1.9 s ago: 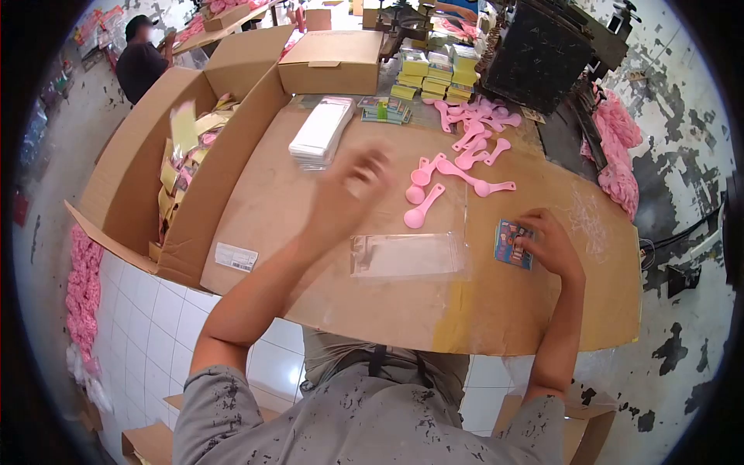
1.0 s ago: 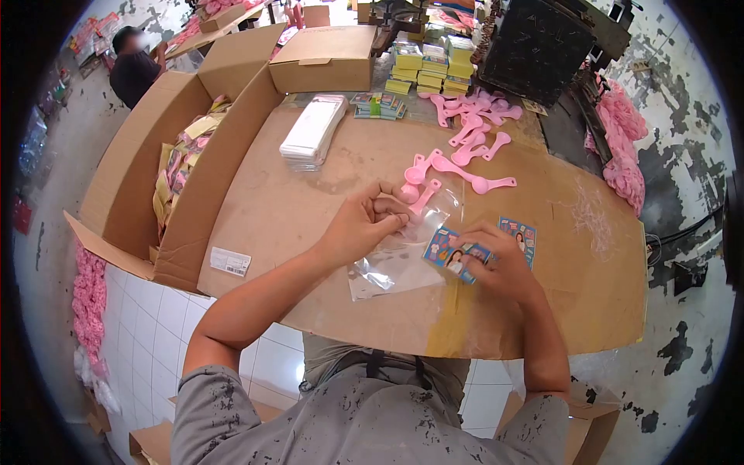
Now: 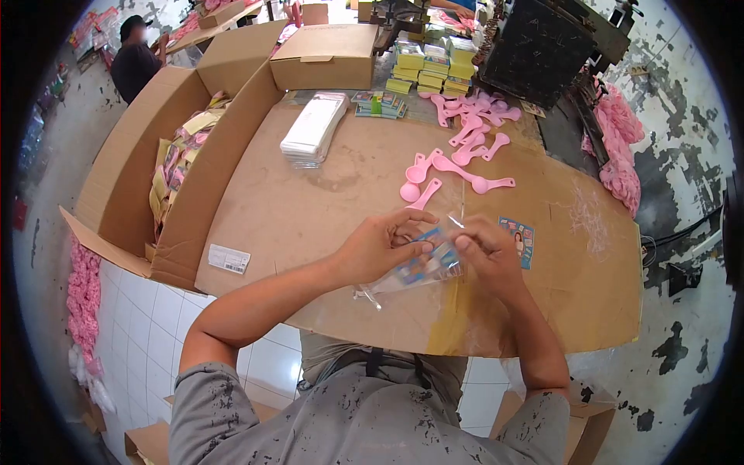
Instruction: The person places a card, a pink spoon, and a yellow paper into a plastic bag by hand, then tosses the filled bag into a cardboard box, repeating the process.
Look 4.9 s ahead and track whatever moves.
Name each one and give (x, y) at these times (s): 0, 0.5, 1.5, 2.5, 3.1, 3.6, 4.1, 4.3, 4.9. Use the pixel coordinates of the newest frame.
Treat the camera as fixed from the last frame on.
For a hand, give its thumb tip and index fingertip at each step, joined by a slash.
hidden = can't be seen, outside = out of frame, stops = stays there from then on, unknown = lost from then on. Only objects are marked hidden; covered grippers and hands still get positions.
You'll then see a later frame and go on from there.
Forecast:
clear plastic bag: (413, 263) (399, 257) (408, 279) (398, 272) (395, 275) (412, 262) (422, 262) (424, 258) (435, 263)
blue picture card with yellow back: (425, 258) (408, 256) (414, 283) (415, 278) (403, 278) (419, 262) (423, 261) (426, 259) (432, 261)
pink plastic spoon: (492, 184) (493, 176) (418, 276) hidden (376, 295) (413, 288) (414, 289) (419, 288) (427, 289)
left hand: (427, 249)/(436, 226) (417, 232)/(424, 201) (427, 259)/(438, 223) (419, 246)/(429, 214) (420, 254)/(433, 222) (421, 233)/(431, 221) (422, 233)/(432, 220) (420, 231)/(431, 217) (414, 224)/(435, 228)
right hand: (459, 246)/(455, 234) (508, 190)/(503, 179) (464, 229)/(398, 208) (449, 218)/(448, 201) (460, 208)/(465, 194) (603, 222)/(609, 202) (453, 240)/(448, 221) (451, 236)/(448, 225) (464, 244)/(455, 237)

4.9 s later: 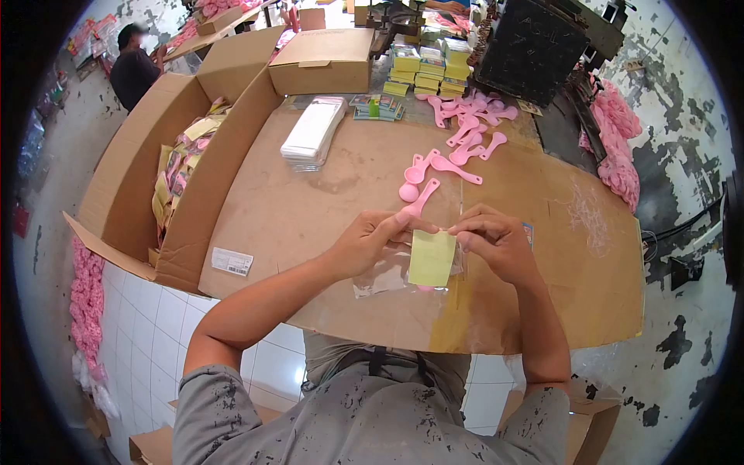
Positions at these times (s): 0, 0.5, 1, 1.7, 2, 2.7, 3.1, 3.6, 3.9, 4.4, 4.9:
clear plastic bag: (432, 258) (430, 248) (304, 108) hidden hidden hidden hidden hidden hidden hidden hidden
blue picture card with yellow back: (431, 258) (430, 247) (292, 107) hidden hidden hidden hidden hidden hidden hidden hidden
pink plastic spoon: (427, 286) (426, 278) (339, 117) hidden hidden hidden hidden hidden hidden hidden hidden
clear plastic bag: hidden hidden (405, 266) (411, 268) (412, 261) (404, 256) (408, 258) (413, 241) (411, 236) (406, 253) (408, 264)
blue picture card with yellow back: (525, 238) (525, 238) (525, 238) (502, 231) (451, 264) (465, 223) (432, 245) (391, 248) (389, 238) (393, 255) (396, 268)
pink plastic spoon: (423, 198) (423, 198) (423, 198) (423, 198) (423, 198) (423, 198) (423, 198) (418, 198) (422, 193) (454, 227) (405, 264)
left hand: (412, 222)/(433, 226) (415, 229)/(429, 214) (289, 131)/(305, 118) (416, 249)/(413, 237) (415, 239)/(412, 234) (419, 238)/(423, 213) (422, 247)/(428, 220) (416, 228)/(421, 202) (412, 219)/(416, 205) (419, 234)/(424, 224) (421, 246)/(433, 235)
right hand: (462, 241)/(453, 234) (451, 250)/(446, 223) (510, 210)/(510, 191) (515, 237)/(515, 226) (457, 263)/(452, 253) (476, 226)/(479, 205) (458, 232)/(458, 205) (444, 203)/(431, 188) (455, 200)/(445, 190) (485, 216)/(475, 211) (464, 237)/(433, 205)

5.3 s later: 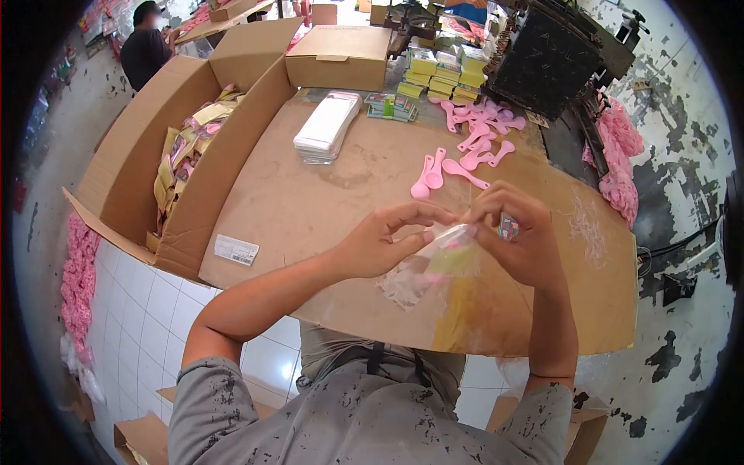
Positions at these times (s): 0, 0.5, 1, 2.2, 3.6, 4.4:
clear plastic bag: (449, 250) (441, 251) (425, 253) (427, 248) (444, 249) (443, 244)
blue picture card with yellow back: (451, 258) (441, 264) (424, 262) (426, 250) (444, 252) (443, 242)
pink plastic spoon: (439, 267) (417, 273) (396, 278) (409, 272) (430, 273) (433, 272)
left hand: (435, 241)/(447, 216) (431, 238)/(439, 232) (433, 229)/(439, 205) (428, 213)/(434, 206) (427, 229)/(438, 222) (424, 218)/(430, 210)
right hand: (472, 228)/(472, 220) (456, 228)/(459, 220) (468, 206)/(474, 192) (570, 228)/(578, 204) (470, 237)/(461, 230) (461, 243)/(453, 220)

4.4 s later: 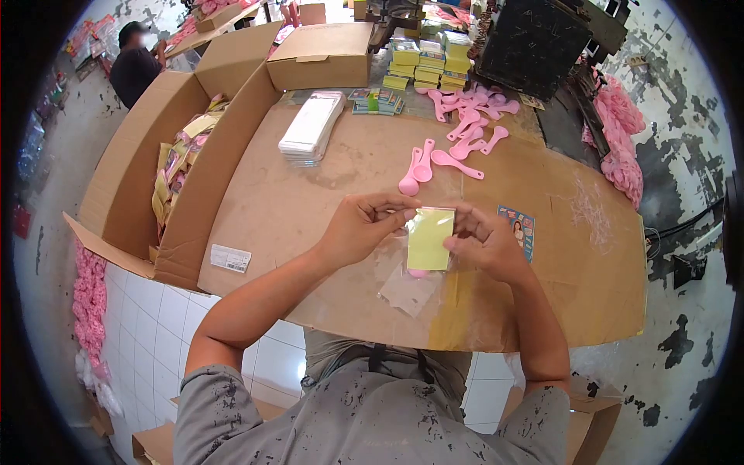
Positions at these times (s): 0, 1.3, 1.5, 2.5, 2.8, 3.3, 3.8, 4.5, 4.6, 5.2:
clear plastic bag: (414, 282) (416, 243) (407, 245) (395, 253) (401, 256) (402, 248) (396, 244) (405, 259) (403, 265) (423, 256)
blue picture card with yellow back: (517, 231) (488, 222) (453, 256) (459, 219) (438, 233) (406, 246) (401, 238) (400, 264) (403, 272) (436, 261)
pink plastic spoon: (456, 164) (456, 164) (456, 164) (456, 164) (456, 164) (451, 162) (465, 204) (403, 262) (406, 270) (448, 258)
left hand: (408, 215)/(416, 205) (415, 239)/(416, 223) (416, 231)/(416, 199) (416, 224)/(419, 225) (424, 244)/(427, 237) (419, 230)/(427, 220) (414, 224)/(419, 210) (422, 240)/(438, 233) (422, 251)/(440, 242) (418, 250)/(437, 210)
right hand: (449, 238)/(439, 214) (504, 229)/(508, 220) (471, 257)/(469, 251) (469, 225)/(474, 197) (451, 228)/(460, 196) (468, 176)/(470, 157) (487, 197)/(479, 189) (474, 212)/(447, 175) (447, 253)/(428, 226) (454, 229)/(444, 221)

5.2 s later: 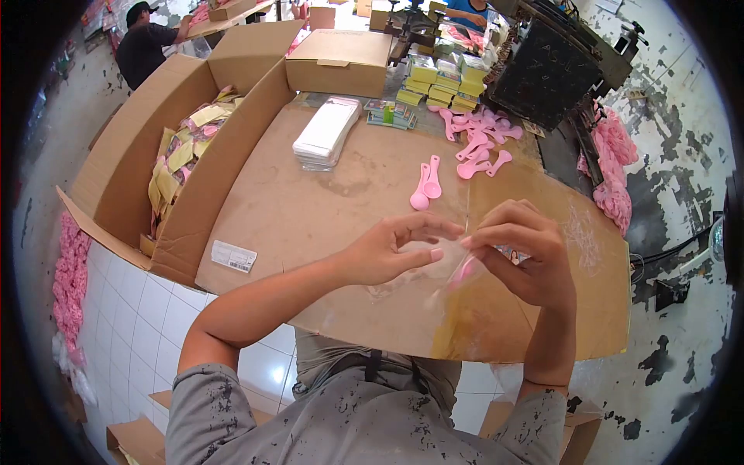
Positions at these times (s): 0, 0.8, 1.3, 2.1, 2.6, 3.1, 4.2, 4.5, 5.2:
clear plastic bag: (453, 267) (426, 265) (421, 279) (434, 268) (439, 259) (445, 260) (448, 240) (388, 147) hidden
blue picture card with yellow back: (460, 273) (425, 277) (418, 288) (433, 274) (439, 262) (444, 264) (448, 239) (386, 144) hidden
pink plastic spoon: (464, 271) (424, 297) (402, 311) hidden hidden hidden (444, 268) (412, 179) hidden
left hand: (439, 262)/(456, 226) (437, 236)/(447, 222) (433, 251)/(443, 227) (436, 234)/(444, 226) (435, 237)/(440, 230) (428, 241)/(440, 235) (436, 224)/(441, 196) (365, 151)/(371, 140) (429, 246)/(429, 237)
right hand: (480, 244)/(473, 237) (458, 222)/(461, 207) (454, 221)/(456, 201) (510, 244)/(507, 225) (460, 246)/(456, 230) (472, 245)/(464, 236) (462, 250)/(457, 232) (503, 235)/(503, 217) (526, 248)/(528, 239)

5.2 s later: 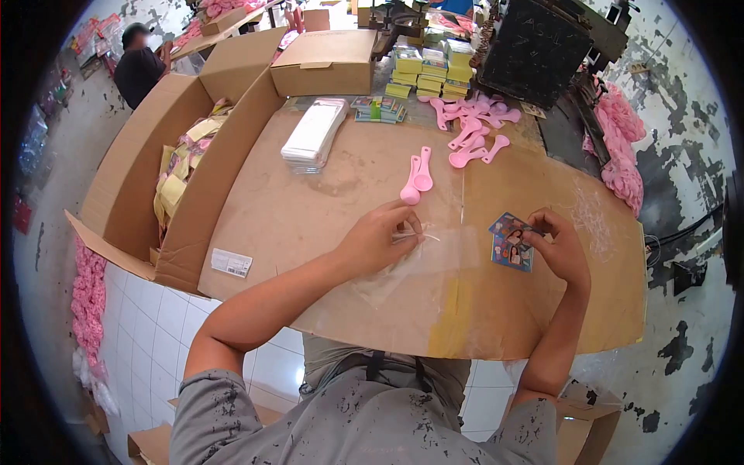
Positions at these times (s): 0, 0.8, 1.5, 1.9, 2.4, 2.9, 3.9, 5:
clear plastic bag: (418, 250) (388, 258) (403, 269) (408, 268) (416, 267) (400, 257) (405, 268) (421, 271)
blue picture card with yellow back: (511, 230) (463, 237) (467, 226) (438, 255) (420, 256) (383, 259) (394, 264) (373, 287)
pink plastic spoon: (423, 171) (423, 171) (423, 171) (423, 171) (423, 171) (422, 173) (415, 260) (411, 307)
left hand: (418, 241)/(417, 231) (416, 231)/(420, 202) (424, 246)/(425, 212) (425, 253)/(431, 220) (425, 253)/(433, 229) (417, 230)/(424, 215) (422, 247)/(435, 234) (419, 247)/(435, 217)
right hand: (526, 236)/(528, 226) (473, 239)/(470, 226) (477, 232)/(478, 212) (453, 251)/(451, 227) (450, 239)/(445, 236) (432, 182)/(419, 166) (446, 250)/(426, 220) (457, 220)/(457, 204)

